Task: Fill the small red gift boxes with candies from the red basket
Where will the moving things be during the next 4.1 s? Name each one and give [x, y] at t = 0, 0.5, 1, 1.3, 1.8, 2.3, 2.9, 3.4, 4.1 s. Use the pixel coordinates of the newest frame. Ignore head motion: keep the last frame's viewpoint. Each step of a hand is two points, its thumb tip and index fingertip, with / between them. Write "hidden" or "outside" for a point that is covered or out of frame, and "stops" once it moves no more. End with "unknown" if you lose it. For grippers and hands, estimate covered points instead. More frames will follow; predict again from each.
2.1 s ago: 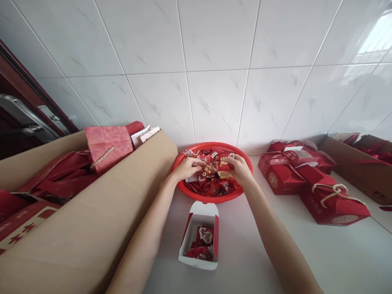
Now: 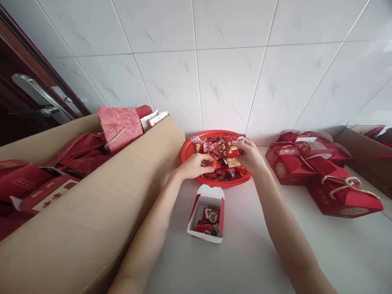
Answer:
small red gift box with white lining: [207, 216] [207, 216] [207, 219] [205, 233] [205, 222] [205, 224] [206, 225] [205, 226] [202, 228]
red and white wrapped candies: [237, 144] [233, 145] [224, 155] hidden hidden hidden hidden hidden hidden
left hand: [217, 170]/[216, 166] [211, 173]/[215, 166] [194, 200]/[204, 198] [199, 199]/[207, 206] [197, 193]/[204, 196] [199, 194]/[206, 194] [206, 210]/[211, 196] [191, 244]/[205, 212] [198, 220]/[199, 202]
right hand: [230, 142]/[232, 143] [228, 146]/[230, 146] [216, 162]/[220, 162] [218, 163]/[227, 166] [218, 166]/[218, 163] [225, 166]/[225, 156] [217, 216]/[216, 198] [216, 215]/[213, 202] [206, 221]/[203, 213]

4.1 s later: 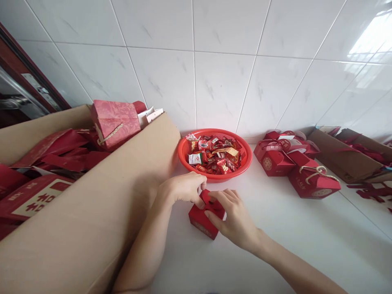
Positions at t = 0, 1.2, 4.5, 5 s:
small red gift box with white lining: [207, 216] [230, 216] hidden hidden
red floral gift bag with Chinese lettering: [58, 145] [58, 145] [58, 145] [28, 128]
left hand: [202, 209]/[201, 193] [223, 224]/[223, 200] unknown
right hand: [209, 209]/[206, 202] [241, 208]/[235, 207] [230, 236]/[226, 236] [231, 234]/[227, 234]

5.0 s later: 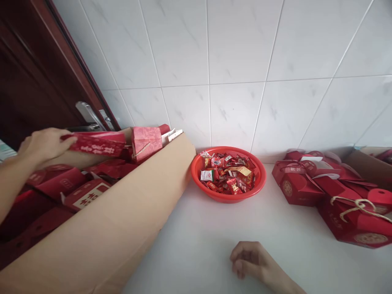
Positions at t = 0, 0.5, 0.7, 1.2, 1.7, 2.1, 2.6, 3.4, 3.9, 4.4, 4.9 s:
red floral gift bag with Chinese lettering: [95, 145] [177, 180] [224, 200] [230, 231] [224, 220] [223, 217] [225, 219] [226, 226] [226, 231] stops
gold candy packet: [243, 171] [243, 171] [243, 171] [243, 171] [243, 171] [243, 171] [243, 171] [240, 169] [232, 168] [234, 168] hidden
right hand: [234, 264]/[231, 263] [243, 248]/[238, 248] [258, 230]/[246, 225] [247, 239]/[240, 220] [236, 206]/[236, 210] [231, 204]/[233, 201] [237, 228]/[233, 228] [244, 174]/[242, 174] [234, 182]/[237, 179] [248, 161]/[249, 160] [242, 161]/[246, 156]

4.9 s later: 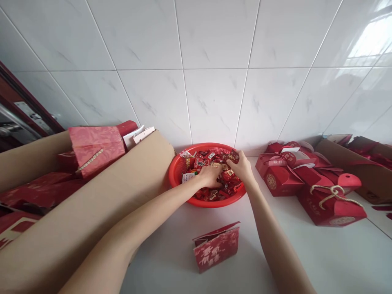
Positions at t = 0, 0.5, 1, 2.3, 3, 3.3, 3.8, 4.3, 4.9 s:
handful of red wrapped candies: [233, 158] [229, 154] [230, 160] [229, 161] [222, 174] [222, 173] [223, 170] stops
left hand: [219, 186]/[221, 171] [216, 164]/[214, 160] [203, 157]/[205, 160] [212, 168]/[217, 165] [206, 185]/[208, 177] [207, 181]/[205, 179] [218, 167]/[209, 168] [212, 175]/[210, 178] [207, 190]/[212, 178]
right hand: [228, 160]/[231, 154] [228, 158]/[230, 153] [227, 160]/[226, 155] [225, 160]/[223, 157] [220, 179]/[215, 178] [223, 178]/[218, 177] [224, 173]/[220, 171] stops

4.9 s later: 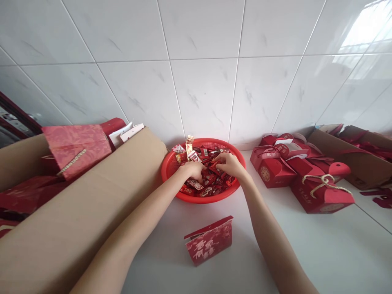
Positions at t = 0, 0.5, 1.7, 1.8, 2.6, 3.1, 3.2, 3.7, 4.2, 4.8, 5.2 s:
handful of red wrapped candies: [217, 164] [217, 164] [217, 163] [218, 163] [222, 156] [225, 152] [226, 153] stops
left hand: [202, 186]/[206, 174] [201, 187]/[202, 179] [206, 165]/[211, 165] [207, 164]/[211, 164] [213, 155]/[213, 151] [217, 154]/[216, 151] [215, 166]/[214, 164] [197, 195]/[205, 187] [204, 190]/[205, 187] [209, 163]/[208, 163] [199, 161]/[205, 160]
right hand: [218, 166]/[213, 164] [218, 166]/[213, 164] [216, 164]/[212, 163] [216, 163]/[212, 162] [216, 151]/[221, 152] [219, 155]/[221, 149] [220, 154]/[224, 148] [220, 155]/[222, 149] stops

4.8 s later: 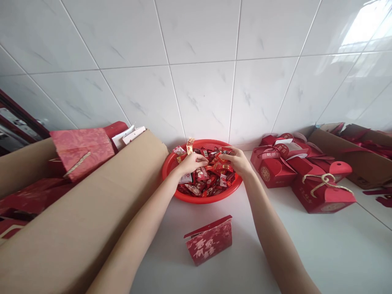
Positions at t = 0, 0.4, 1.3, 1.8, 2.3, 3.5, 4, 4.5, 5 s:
white and green candy packet: [186, 178] [186, 178] [186, 178] [186, 178] [186, 178] [183, 160] [180, 161] stops
left hand: [209, 164]/[208, 164] [200, 162]/[205, 161] [216, 148]/[214, 156] [215, 148]/[212, 160] [193, 163]/[196, 156] [184, 166]/[192, 161] [198, 173]/[198, 175] [193, 195]/[202, 191] [196, 187]/[199, 186]

